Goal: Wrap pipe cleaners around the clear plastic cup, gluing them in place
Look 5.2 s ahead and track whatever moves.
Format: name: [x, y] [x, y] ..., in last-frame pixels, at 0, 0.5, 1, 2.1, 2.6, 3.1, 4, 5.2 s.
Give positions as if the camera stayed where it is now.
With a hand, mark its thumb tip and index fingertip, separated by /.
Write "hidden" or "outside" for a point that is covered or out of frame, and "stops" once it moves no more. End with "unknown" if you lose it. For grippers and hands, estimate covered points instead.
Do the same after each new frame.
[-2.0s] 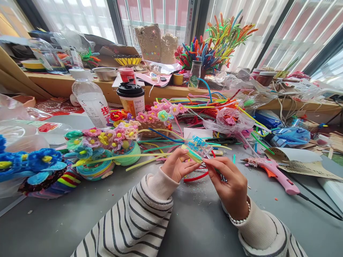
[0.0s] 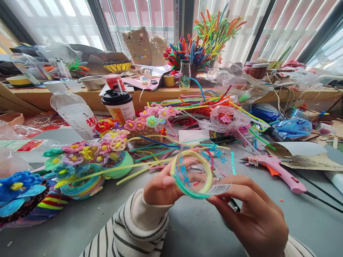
clear plastic cup wrapped with yellow and teal pipe cleaners: [202, 170] [202, 164] [204, 165] [202, 159] [202, 158] [211, 152] [215, 149] [215, 150]
left hand: [175, 182]/[195, 148] [182, 176]/[198, 152] [185, 176]/[199, 152] [193, 171]/[199, 157] [181, 159]/[198, 153] [169, 149]/[178, 143] [175, 153]/[175, 154] [179, 155]/[178, 158]
right hand: [215, 196]/[220, 199] [218, 184]/[230, 160] [220, 184]/[228, 159] [214, 178]/[223, 155] [214, 176]/[222, 155] [218, 170]/[228, 168] [221, 165]/[230, 163] [221, 167]/[230, 165]

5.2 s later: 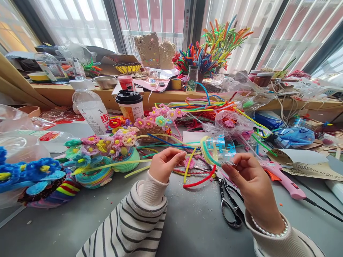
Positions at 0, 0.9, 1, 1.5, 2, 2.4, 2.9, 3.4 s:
clear plastic cup wrapped with yellow and teal pipe cleaners: [219, 150] [208, 158] [208, 158] [207, 158] [204, 158] [196, 151] [194, 146] [196, 147]
left hand: [186, 152]/[184, 155] [193, 163]/[195, 143] [193, 163]/[195, 143] [193, 161]/[195, 145] [192, 162]/[192, 145] [185, 157]/[183, 141] [189, 161]/[181, 140] [194, 163]/[182, 138]
right hand: [224, 166]/[233, 165] [217, 176]/[225, 173] [217, 177]/[225, 173] [215, 178]/[223, 174] [211, 178]/[216, 174] [202, 175]/[205, 161] [193, 159]/[191, 157] [193, 158]/[192, 158]

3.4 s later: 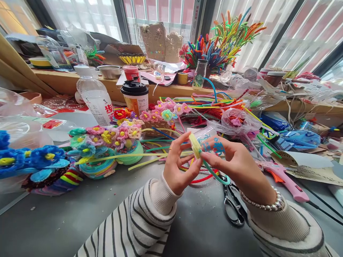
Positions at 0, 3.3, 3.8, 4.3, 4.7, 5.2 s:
clear plastic cup wrapped with yellow and teal pipe cleaners: [205, 143] [209, 148] [209, 148] [208, 148] [213, 144] [229, 134]
right hand: [202, 154]/[200, 154] [206, 149]/[198, 145] [205, 149]/[200, 147] [205, 150]/[201, 149] [212, 144]/[206, 143] [230, 133]/[228, 138]

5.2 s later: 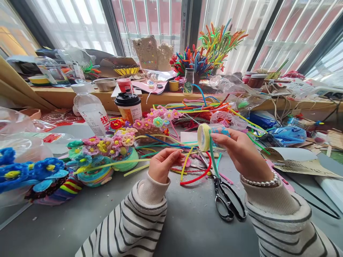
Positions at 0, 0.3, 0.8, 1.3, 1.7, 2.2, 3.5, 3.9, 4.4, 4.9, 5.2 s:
clear plastic cup wrapped with yellow and teal pipe cleaners: [211, 136] [214, 135] [214, 135] [213, 136] [213, 136] [210, 139] [190, 150] [189, 150] stops
left hand: [181, 152]/[179, 152] [180, 151]/[178, 159] [186, 154]/[181, 162] [187, 156]/[188, 156] [179, 149]/[186, 152] [181, 149]/[180, 143] [181, 148]/[184, 146] [183, 151]/[181, 141] [187, 155]/[182, 140] [179, 147]/[180, 141] [179, 147]/[181, 142]
right hand: [211, 135]/[211, 140] [214, 134]/[211, 136] [215, 134]/[211, 134] [213, 135]/[209, 135] [211, 136]/[208, 136] [208, 141]/[205, 142] [192, 167]/[192, 166] [193, 167]/[193, 166] [194, 153]/[196, 158] [192, 167]/[191, 162] [192, 164]/[192, 162]

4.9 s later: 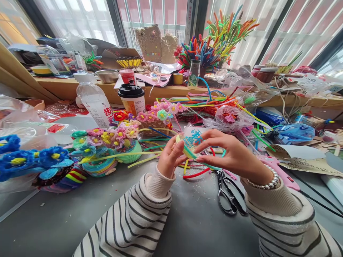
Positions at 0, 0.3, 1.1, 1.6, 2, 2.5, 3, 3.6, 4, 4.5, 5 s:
clear plastic cup wrapped with yellow and teal pipe cleaners: [192, 141] [192, 141] [193, 143] [196, 140] [202, 139] [204, 137] [201, 140] [191, 142] [193, 142] [196, 143] [194, 140]
left hand: [184, 140]/[184, 134] [183, 140]/[185, 136] [188, 143]/[192, 142] [187, 147]/[191, 139] [172, 137]/[174, 138] [180, 142]/[176, 154] [183, 143]/[182, 144] [192, 152]/[187, 136] [197, 159]/[186, 134] [192, 153]/[188, 134] [186, 143]/[186, 136]
right hand: [197, 161]/[195, 156] [197, 158]/[197, 156] [198, 157]/[198, 156] [201, 152]/[199, 153] [203, 149]/[202, 149] [208, 149]/[206, 148] [205, 154]/[205, 154] [199, 161]/[198, 160] [203, 148]/[202, 149] [205, 140]/[204, 144] [194, 156]/[195, 156]

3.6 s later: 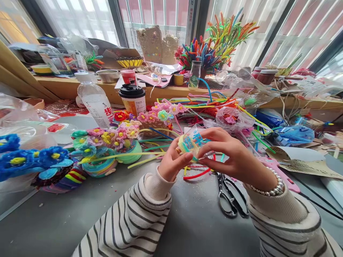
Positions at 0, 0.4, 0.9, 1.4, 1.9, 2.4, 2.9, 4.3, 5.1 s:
clear plastic cup wrapped with yellow and teal pipe cleaners: [192, 143] [194, 143] [198, 144] [195, 141] [211, 131] [214, 130] [214, 130] [195, 142] [183, 136]
left hand: [193, 153]/[188, 137] [198, 160]/[187, 135] [193, 154]/[189, 135] [188, 144]/[186, 137] [179, 141]/[173, 144] [182, 142]/[180, 151] [193, 150]/[188, 155] [193, 149]/[187, 135] [172, 136]/[177, 130]
right hand: [200, 162]/[199, 161] [205, 149]/[203, 151] [207, 142]/[205, 145] [195, 157]/[196, 157] [209, 142]/[208, 143] [212, 139]/[210, 139] [213, 140]/[211, 140] [198, 156]/[197, 157] [198, 157]/[201, 148]

